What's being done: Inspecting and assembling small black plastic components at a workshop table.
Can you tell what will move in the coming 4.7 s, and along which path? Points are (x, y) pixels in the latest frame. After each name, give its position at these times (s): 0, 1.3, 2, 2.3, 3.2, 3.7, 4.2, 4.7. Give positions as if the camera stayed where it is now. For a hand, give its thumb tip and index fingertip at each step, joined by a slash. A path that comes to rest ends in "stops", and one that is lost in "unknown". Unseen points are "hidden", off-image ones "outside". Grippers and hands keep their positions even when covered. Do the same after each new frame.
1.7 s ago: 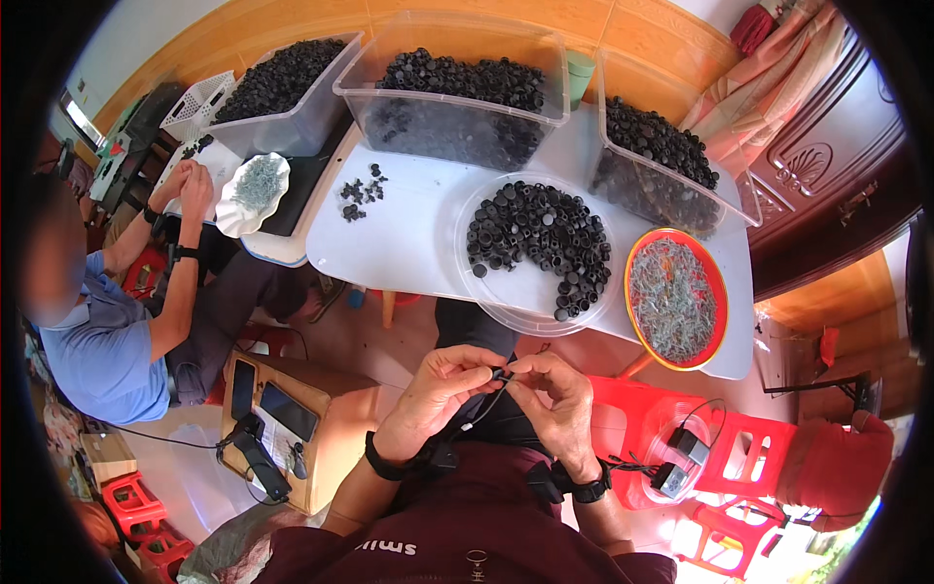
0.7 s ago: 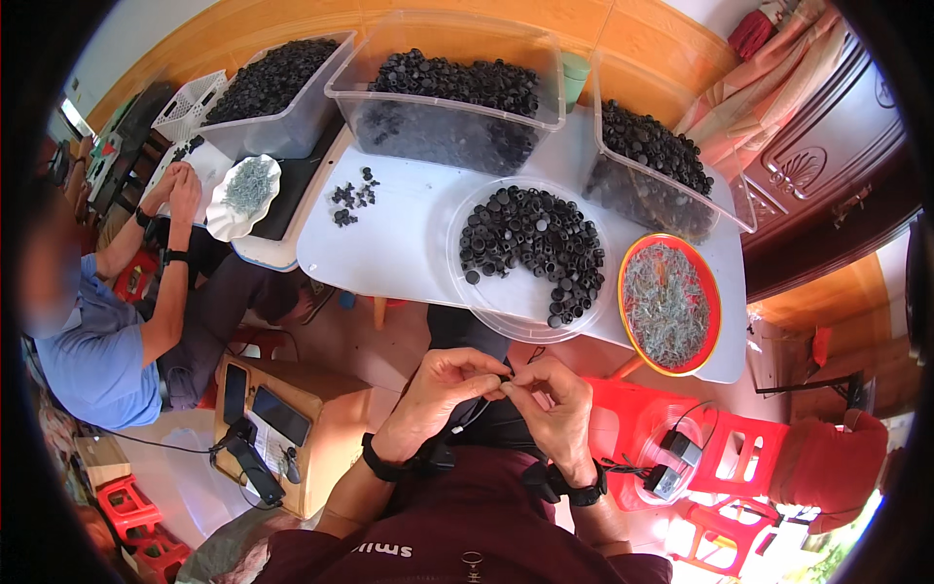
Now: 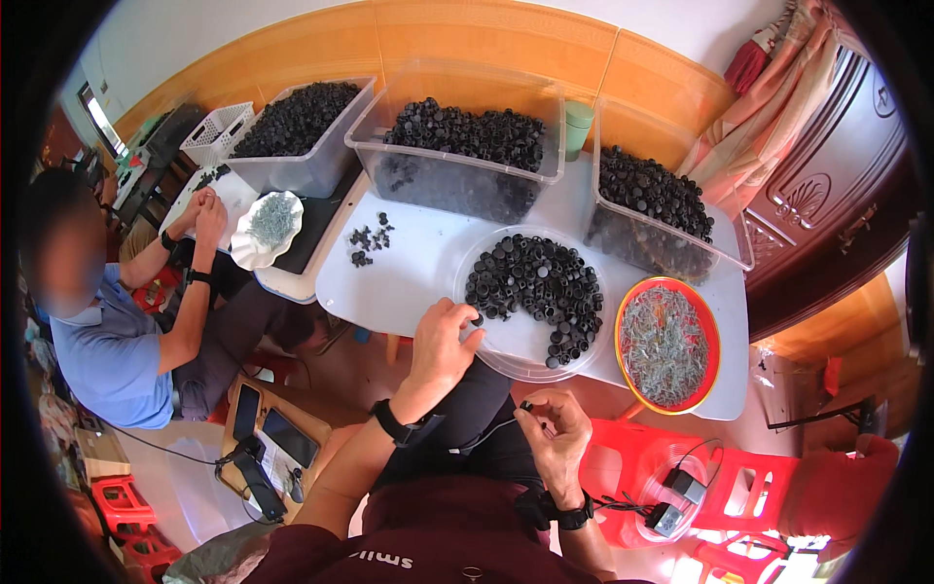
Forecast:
small black plastic insert with metal spring: (525, 406) (512, 400) (507, 394) (507, 396) (503, 398) stops
round black plastic cap: (477, 320) (493, 386) (500, 389) (502, 391) (498, 393) (496, 396) stops
left hand: (481, 333)/(475, 317) (479, 383)/(496, 369) (490, 391)/(501, 374) (492, 393)/(503, 376) (486, 398)/(498, 379) (483, 398)/(494, 380) (483, 405)/(495, 387) (484, 408)/(493, 385)
right hand: (519, 413)/(532, 401) (508, 414)/(515, 392) (507, 408)/(514, 389) (502, 408)/(516, 390) (501, 408)/(516, 400) (498, 412)/(515, 402) stops

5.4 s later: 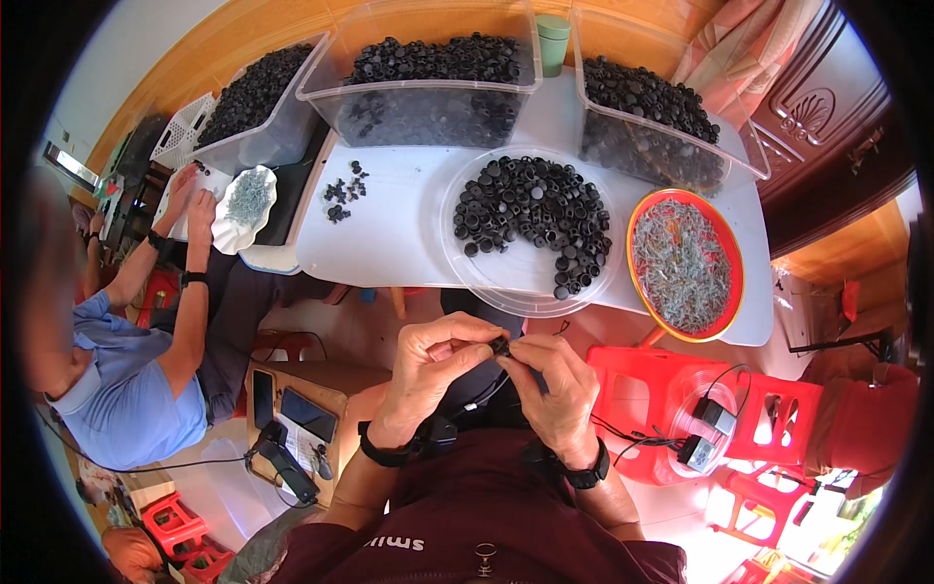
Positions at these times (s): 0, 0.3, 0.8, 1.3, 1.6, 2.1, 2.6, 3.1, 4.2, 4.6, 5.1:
left hand: (487, 354)/(497, 333) (491, 355)/(499, 332) (489, 353)/(502, 336) (491, 354)/(503, 342) (491, 343)/(496, 334) (493, 343)/(500, 335) (494, 350)/(504, 343) (483, 352)/(492, 329) (471, 336)/(492, 328) (474, 347)/(483, 335) (471, 347)/(473, 339)
right hand: (502, 359)/(516, 347) (501, 358)/(520, 354) (499, 362)/(512, 350) (499, 368)/(512, 356) (497, 356)/(506, 336) (503, 355)/(507, 340) (506, 357)/(509, 345) (628, 128)/(638, 102) (490, 351)/(487, 333) (514, 352)/(524, 333) (663, 277)/(664, 274)

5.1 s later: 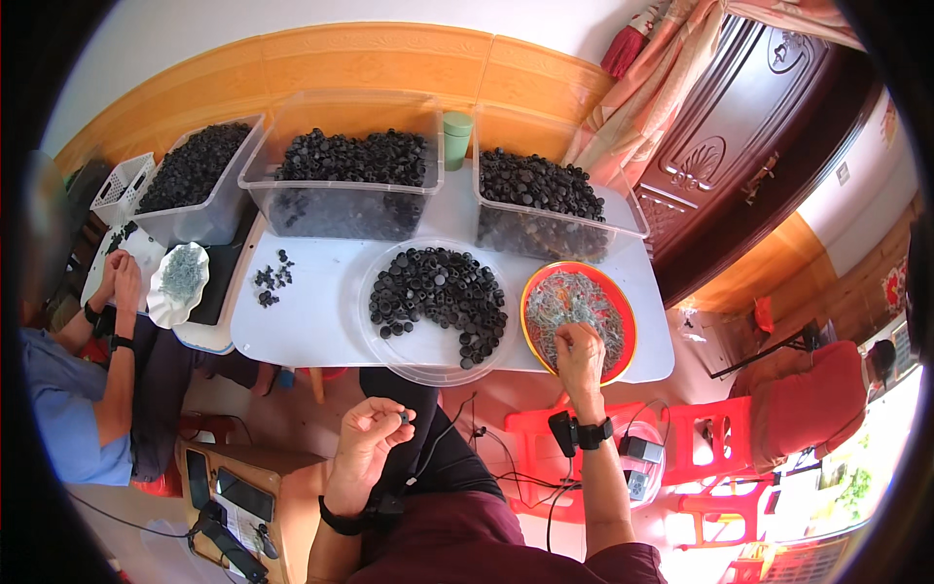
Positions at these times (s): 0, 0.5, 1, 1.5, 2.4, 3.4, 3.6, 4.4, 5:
small black plastic insert: (404, 418) (401, 417) (415, 421) (416, 426) (367, 333) (446, 409) (455, 407) (508, 389) (502, 382)
small metal spring: hidden hidden (454, 407) (419, 423) (368, 326) (447, 408) (454, 404) (510, 388) (500, 381)
left hand: (394, 416)/(395, 409) (393, 419)/(393, 409) (400, 424)/(405, 408) (408, 429)/(407, 415) (354, 342)/(359, 328) (432, 407)/(433, 390) (442, 405)/(444, 389) (460, 364)/(464, 356) (455, 359)/(452, 344)
right hand: (560, 338)/(561, 335) (587, 332)/(581, 321) (465, 405)/(459, 399) (424, 422)/(424, 416) (391, 511)/(370, 445) (442, 424)/(444, 398) (449, 418)/(448, 396) (505, 398)/(502, 379) (498, 391)/(499, 372)

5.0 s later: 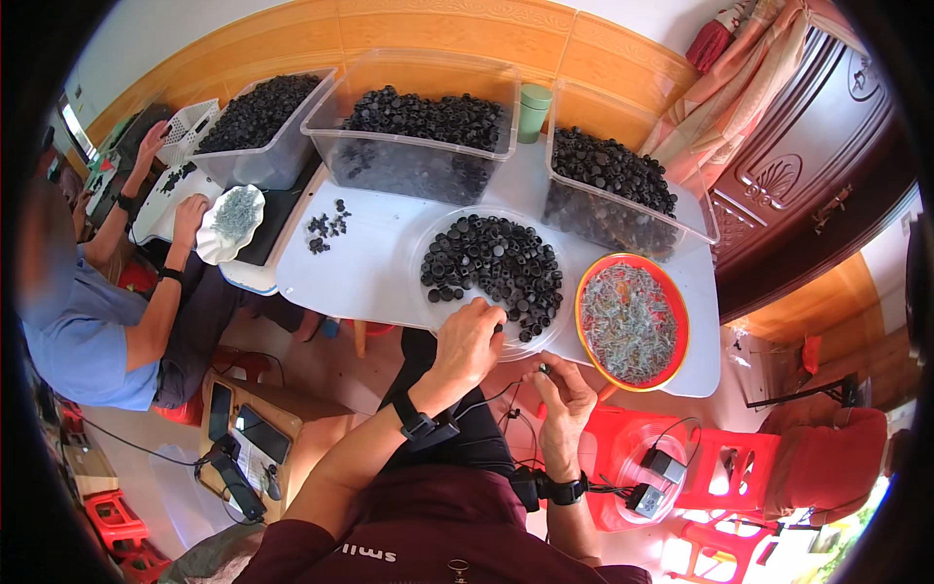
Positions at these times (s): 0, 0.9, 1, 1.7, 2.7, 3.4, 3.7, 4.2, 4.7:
small black plastic insert: (544, 368) (468, 386) (468, 387) (471, 395) stops
round black plastic cap: (498, 327) (456, 383) (457, 383) (467, 391) (469, 394) stops
left hand: (502, 335)/(501, 319) (443, 381)/(451, 366) (444, 382)/(452, 367) (456, 397)/(466, 377) (457, 400)/(468, 384) (461, 403)/(471, 388) (460, 393)/(466, 383) (465, 394)/(475, 379) (463, 399)/(474, 384)
right hand: (538, 376)/(543, 357) (465, 397)/(475, 377) (466, 397)/(475, 376) (465, 405)/(484, 396) (474, 406)/(480, 403) (474, 407)/(478, 401) (472, 403)/(478, 396) (475, 400)/(483, 396) (472, 405)/(486, 400)

